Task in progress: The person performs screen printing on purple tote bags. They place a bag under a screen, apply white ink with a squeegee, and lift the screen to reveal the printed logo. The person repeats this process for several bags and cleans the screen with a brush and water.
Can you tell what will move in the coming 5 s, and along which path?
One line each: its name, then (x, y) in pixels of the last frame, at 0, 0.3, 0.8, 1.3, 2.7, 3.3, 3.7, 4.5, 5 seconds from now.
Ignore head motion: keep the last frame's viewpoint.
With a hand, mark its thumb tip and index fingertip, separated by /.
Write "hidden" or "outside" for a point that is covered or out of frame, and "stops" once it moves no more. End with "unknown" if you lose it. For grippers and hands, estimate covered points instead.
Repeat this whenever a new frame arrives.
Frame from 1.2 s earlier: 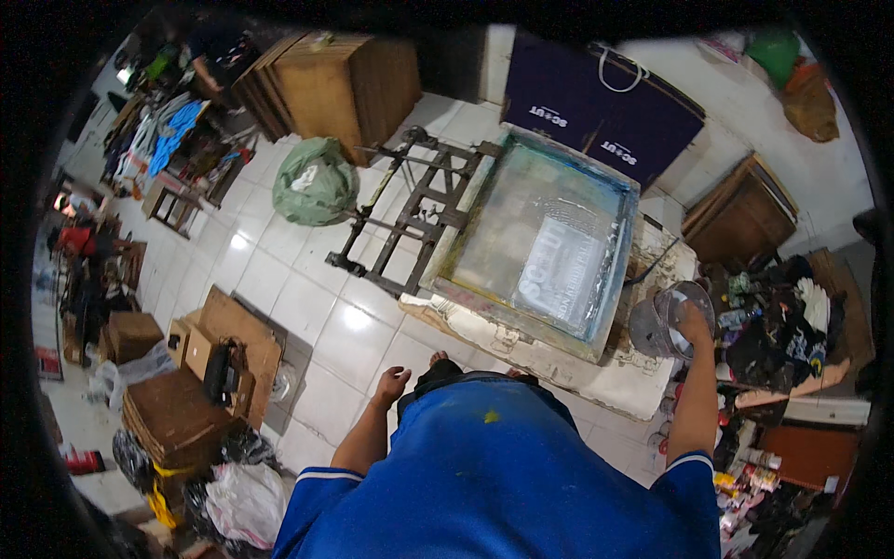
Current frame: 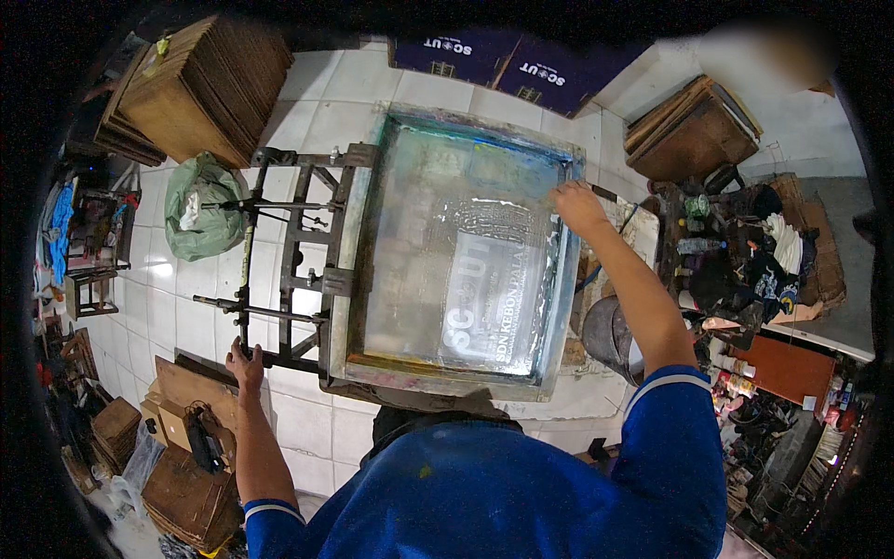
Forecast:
yellow sponge: (557, 200) (555, 238) (522, 367) (522, 297) (454, 185) (442, 295) (482, 232) (528, 244) (495, 355)
right hand: (563, 201)/(555, 192) (559, 247)/(556, 247) (526, 372)/(528, 365) (518, 320)/(515, 296) (466, 221)/(447, 196) (469, 321)/(444, 312) (482, 268)/(469, 250) (535, 280)/(523, 255) (494, 371)/(483, 358)

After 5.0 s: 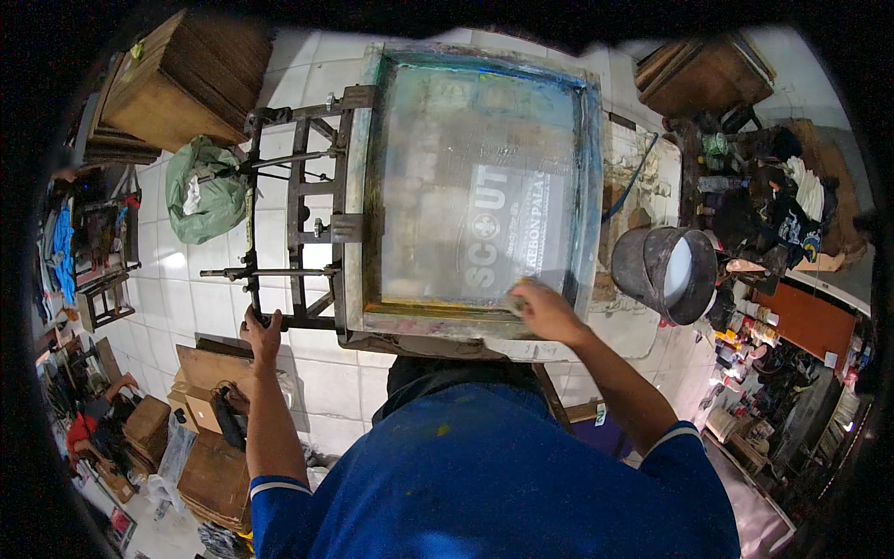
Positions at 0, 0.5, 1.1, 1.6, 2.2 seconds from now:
yellow sponge: (521, 293) (541, 300) (525, 182) (540, 286) (637, 250)
right hand: (521, 311)/(509, 297) (548, 296)/(536, 293) (551, 188)/(543, 176) (549, 294)/(552, 282) (638, 264)/(641, 250)

